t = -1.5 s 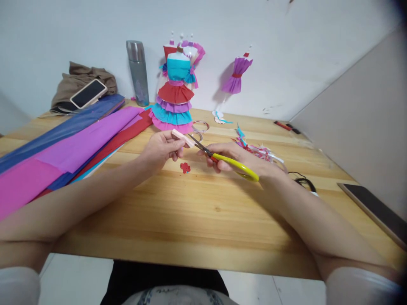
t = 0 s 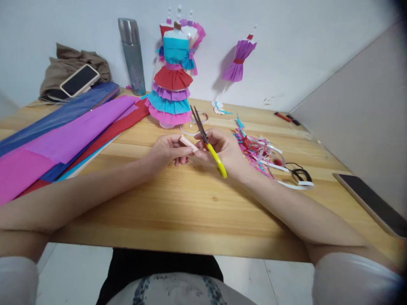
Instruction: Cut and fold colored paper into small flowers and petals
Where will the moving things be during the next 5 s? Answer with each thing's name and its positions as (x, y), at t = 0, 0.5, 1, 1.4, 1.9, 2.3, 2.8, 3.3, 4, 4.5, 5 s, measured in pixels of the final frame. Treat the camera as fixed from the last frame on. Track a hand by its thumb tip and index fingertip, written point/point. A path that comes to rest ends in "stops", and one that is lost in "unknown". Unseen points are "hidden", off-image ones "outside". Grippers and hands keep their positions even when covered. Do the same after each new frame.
pale pink pleated paper: (189, 144) (189, 145) (190, 148) (190, 147) (181, 133) stops
left hand: (198, 150)/(191, 153) (198, 150)/(190, 155) (195, 151)/(191, 155) (196, 150)/(192, 155) (187, 135)/(182, 141) (184, 132)/(181, 137) (184, 133)/(181, 137) (184, 134)/(182, 137) (185, 132)/(181, 137) (186, 134)/(181, 137) (187, 138)/(184, 139)
right hand: (190, 158)/(198, 142) (187, 159)/(191, 146) (191, 153)/(197, 142) (193, 152)/(198, 141) (192, 155)/(196, 148) (192, 153)/(200, 150) (193, 154)/(199, 151) (194, 153)/(199, 150) (192, 153)/(202, 155) stops

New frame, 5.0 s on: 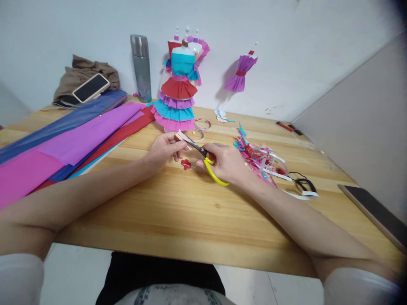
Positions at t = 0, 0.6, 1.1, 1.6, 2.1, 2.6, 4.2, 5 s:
scissors with yellow and red handles: (207, 157) (208, 157) (207, 157) (206, 157) (205, 158) (204, 158) (213, 158) (236, 167)
pale pink pleated paper: (183, 140) (183, 140) (183, 140) (183, 141) (186, 146) (188, 148) (190, 147) (200, 148)
left hand: (191, 144)/(188, 145) (191, 143)/(187, 146) (190, 142)/(186, 146) (191, 143)/(188, 147) (196, 150)/(190, 153) (196, 151)/(190, 154) (195, 148)/(192, 153) (179, 158)/(188, 157)
right hand: (194, 160)/(204, 159) (195, 159)/(206, 161) (194, 158)/(204, 161) (193, 159)/(203, 160) (193, 160)/(201, 159) (191, 161)/(200, 158) (190, 166)/(190, 140) (200, 150)/(198, 152)

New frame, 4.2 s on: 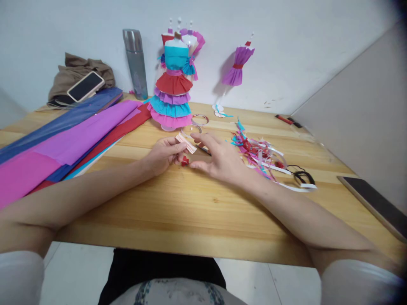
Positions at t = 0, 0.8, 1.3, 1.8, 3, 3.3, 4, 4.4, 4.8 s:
scissors with yellow and red handles: (209, 153) (232, 161) stops
pale pink pleated paper: (186, 143) (197, 144) (196, 144) (191, 149) (186, 160) (189, 156) stops
small purple pleated paper: hidden hidden hidden (180, 137) (190, 146) (192, 148) (191, 148) (192, 149) (192, 153)
left hand: (192, 144)/(189, 150) (176, 155)/(186, 153) unknown
right hand: (188, 162)/(187, 136) (197, 146)/(196, 148) (195, 147)/(195, 150) (193, 150)/(191, 152) (189, 161)/(187, 164) (191, 155)/(191, 159) (191, 152)/(195, 158) (192, 153)/(194, 150) (191, 157)/(188, 150)

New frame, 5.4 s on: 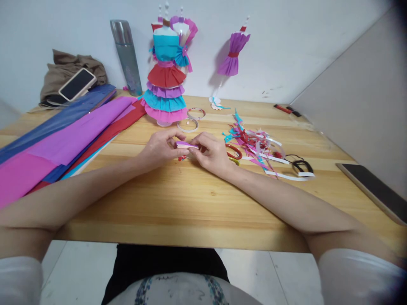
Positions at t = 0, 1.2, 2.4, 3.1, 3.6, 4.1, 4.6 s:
small purple pleated paper: (183, 143) (186, 144) (185, 144) (183, 145) (183, 147) (186, 150) (190, 150)
left hand: (189, 152)/(185, 141) (186, 148)/(182, 149) (186, 148)/(186, 148) (184, 149)/(184, 152) (185, 149)/(182, 154) (183, 149)/(180, 158) (185, 151)/(183, 159)
right hand: (188, 147)/(190, 150) (187, 147)/(188, 149) (187, 149)/(188, 139) (189, 148)/(187, 149) (188, 149)/(188, 152) (183, 152)/(182, 151) (186, 153)/(182, 148)

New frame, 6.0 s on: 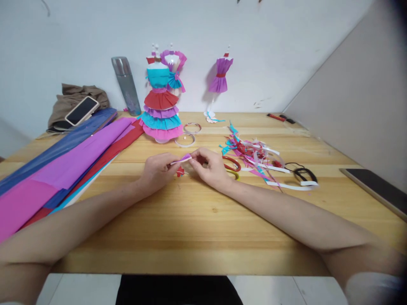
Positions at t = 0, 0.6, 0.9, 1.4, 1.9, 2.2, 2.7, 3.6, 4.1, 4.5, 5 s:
pale pink pleated paper: (184, 160) (184, 161) (184, 163) (185, 162) (186, 170) (188, 173) (181, 169) (191, 169) (189, 171) (188, 166) (186, 161)
left hand: (180, 162)/(181, 165) (176, 160)/(177, 164) (176, 160)/(176, 166) (179, 160)/(180, 163) (184, 173)/(183, 174) (183, 167)/(182, 170) (179, 161)/(179, 164) (184, 169)/(185, 170) (184, 168)/(184, 166) (183, 163)/(183, 165) (180, 160)/(179, 159)
right hand: (189, 159)/(189, 161) (186, 164)/(191, 171) (183, 168)/(188, 176) (187, 159)/(192, 168) (182, 163)/(189, 169) (181, 164)/(186, 168) (180, 168)/(187, 171) (186, 160)/(191, 166) (186, 159)/(192, 167) (191, 153)/(195, 164) (180, 169)/(189, 173)

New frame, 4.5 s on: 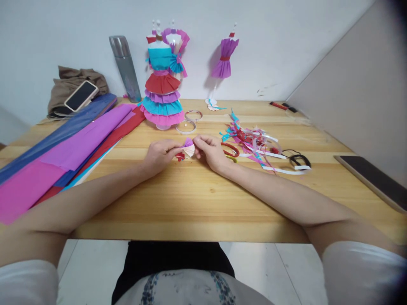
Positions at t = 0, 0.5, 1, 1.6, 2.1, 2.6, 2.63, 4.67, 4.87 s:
right hand: (191, 137)/(195, 148) (181, 153)/(189, 157) (192, 140)/(195, 151) (192, 139)/(192, 142) (188, 145)/(190, 149) (185, 147)/(188, 150) (184, 148)/(188, 149) (185, 143)/(188, 146) (187, 140)/(190, 142)

